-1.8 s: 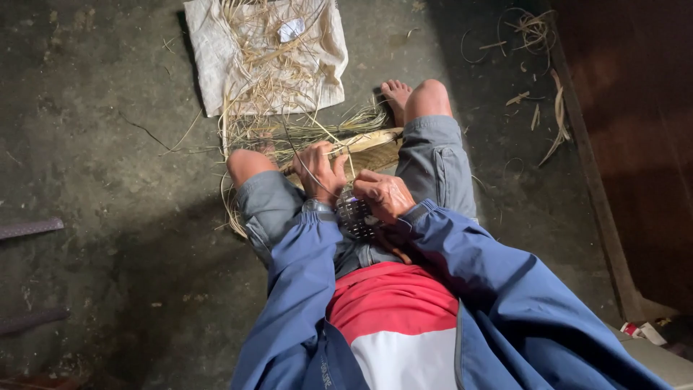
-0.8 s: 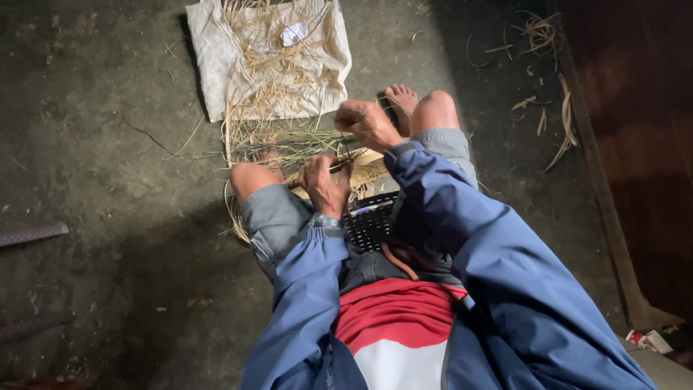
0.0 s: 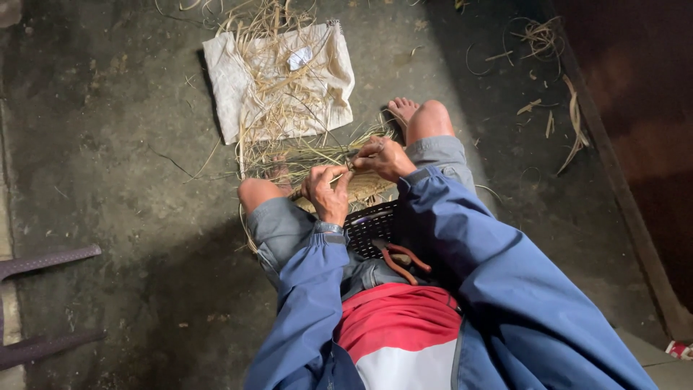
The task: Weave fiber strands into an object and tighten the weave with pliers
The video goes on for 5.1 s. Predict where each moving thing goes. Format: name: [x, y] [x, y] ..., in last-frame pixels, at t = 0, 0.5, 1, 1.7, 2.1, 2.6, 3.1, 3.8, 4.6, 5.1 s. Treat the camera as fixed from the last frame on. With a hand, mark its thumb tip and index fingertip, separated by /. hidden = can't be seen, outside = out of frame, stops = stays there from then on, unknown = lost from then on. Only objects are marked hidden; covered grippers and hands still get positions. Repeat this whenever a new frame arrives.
right hand: [355, 164]/[359, 161] [351, 157]/[357, 159] [350, 165]/[359, 163] [353, 156]/[360, 156] [356, 173]/[364, 168] [356, 172]/[361, 167] [371, 146]/[373, 146] [351, 168]/[354, 163] [368, 146]/[374, 152] [348, 165]/[349, 159]

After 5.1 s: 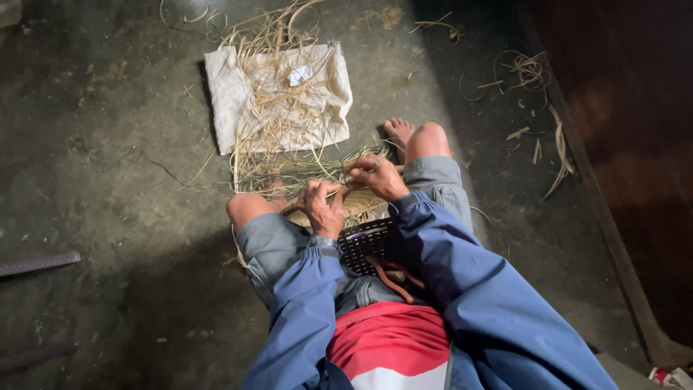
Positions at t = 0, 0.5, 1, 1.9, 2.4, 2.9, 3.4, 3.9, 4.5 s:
thin fiber strand: [345, 181] [351, 177] [343, 182] [346, 179] [348, 180] [344, 179] [364, 160] [353, 165] [353, 172]
right hand: [345, 176]/[346, 171] [356, 164]/[357, 164] [353, 182]/[345, 172] [356, 168]/[351, 162] [350, 165]/[348, 170] [353, 172]/[347, 162] [396, 135]/[388, 140] [349, 170]/[343, 170] [353, 167]/[350, 157]

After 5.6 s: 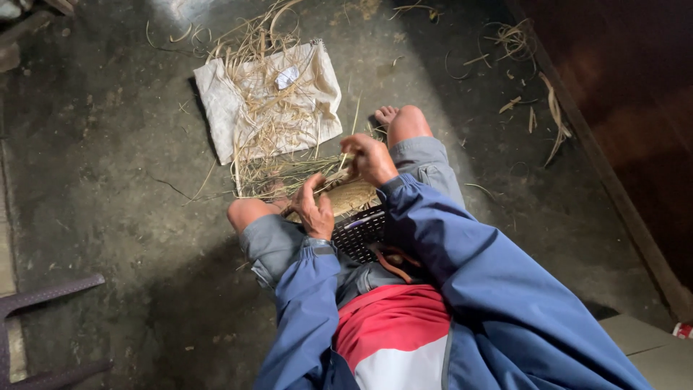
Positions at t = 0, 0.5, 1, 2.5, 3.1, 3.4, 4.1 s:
thin fiber strand: [343, 160] [326, 180] [347, 144] [334, 176] [347, 159] [339, 174] [338, 179]
left hand: [325, 192]/[321, 176] [318, 184]/[325, 179] [335, 187]/[333, 183] [334, 189]/[331, 188] [334, 190]/[330, 188] [326, 189]/[325, 187] [338, 205]/[324, 187]
right hand: [356, 153]/[336, 147] [328, 184]/[330, 185] [360, 94]/[358, 106] [333, 166]/[335, 167] [352, 145]/[359, 147] [336, 164]/[344, 164] [335, 173]/[345, 171]

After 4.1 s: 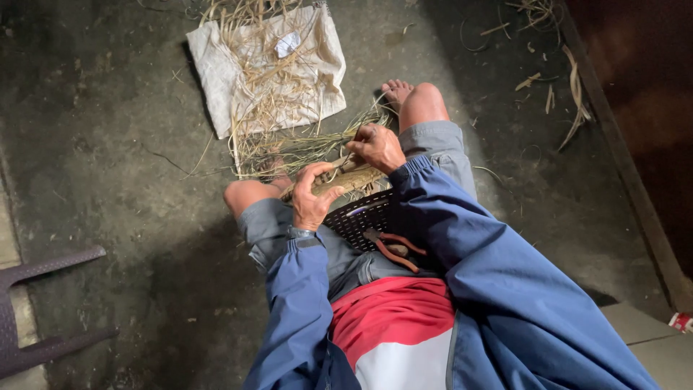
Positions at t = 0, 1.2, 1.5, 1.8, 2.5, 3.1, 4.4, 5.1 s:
thin fiber strand: [345, 158] [343, 154] [352, 148] [396, 100] [367, 129] [356, 161] [348, 181] [349, 180]
white pen with blue cap: [364, 208] [364, 208] [364, 208] [364, 208] [364, 208] [364, 208] [361, 200] [388, 174]
left hand: [346, 188]/[331, 168] [344, 180]/[338, 166] [341, 174]/[337, 167] [335, 179]/[332, 173] [338, 179]/[325, 167] [343, 180]/[331, 170] [313, 180]/[310, 167] [336, 183]/[339, 179]
right hand: [343, 152]/[353, 150] [343, 152]/[354, 151] [353, 145]/[360, 139] [382, 112]/[380, 84] [369, 105]/[373, 110] [361, 149]/[365, 146] [360, 202]/[365, 197] [367, 176]/[370, 187]

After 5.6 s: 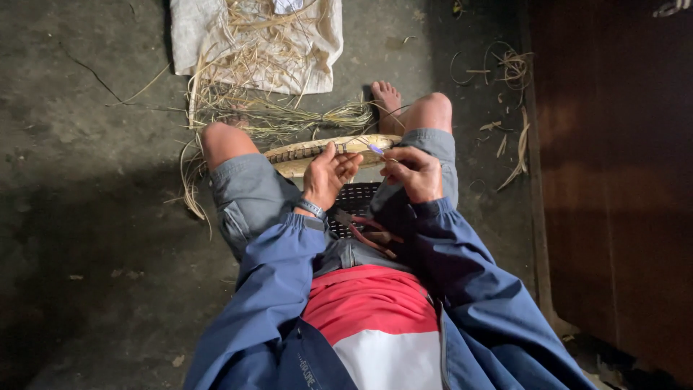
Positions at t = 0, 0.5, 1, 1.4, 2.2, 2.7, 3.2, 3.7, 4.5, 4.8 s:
white pen with blue cap: [386, 155] [379, 155] [379, 148] [376, 144] [369, 142] [364, 137] [358, 139] [359, 128] [360, 127] [366, 120]
left hand: [334, 143]/[350, 152] [331, 139]/[346, 146] [334, 140]/[338, 151] [332, 141]/[344, 153] [333, 142]/[346, 154] [334, 143]/[347, 152] [335, 144]/[347, 156] [334, 143]/[346, 158] [337, 146]/[336, 151] [334, 141]/[330, 166]
right hand: [385, 165]/[385, 154] [379, 159]/[378, 148] [374, 150]/[374, 142] [375, 148]/[373, 144] [372, 145]/[371, 141] [365, 130]/[368, 137] [364, 132]/[366, 141] [349, 135]/[350, 128] [356, 119]/[352, 122] [367, 99]/[356, 98]

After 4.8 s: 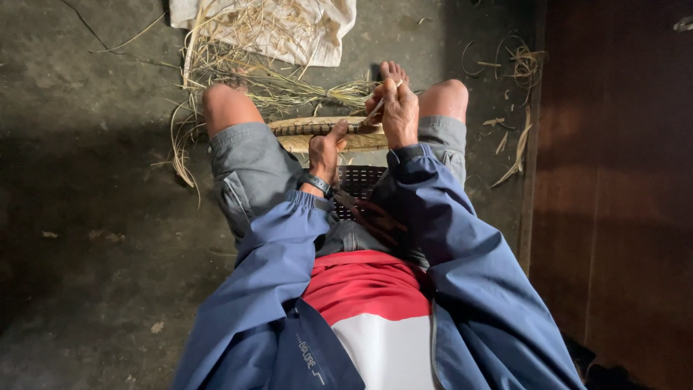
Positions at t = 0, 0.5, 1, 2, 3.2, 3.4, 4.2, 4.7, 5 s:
white pen with blue cap: [383, 101] [386, 112] [384, 121] [368, 121] [380, 192] [375, 194] [377, 191] [382, 199] [382, 199]
left hand: [346, 119]/[338, 146] [346, 123]/[349, 139] [349, 127]/[350, 143] [345, 123]/[348, 139] [335, 127]/[331, 137] [338, 126]/[333, 134] [341, 122]/[337, 127] [339, 121]/[347, 117] [353, 129]/[363, 120]
right hand: [388, 78]/[375, 75] [396, 89]/[385, 106] [388, 105]/[378, 119] [367, 117]/[362, 120] [383, 201]/[379, 194] [378, 204]/[375, 197] [365, 215]/[371, 195] [387, 157]/[388, 158] [368, 129]/[365, 115]

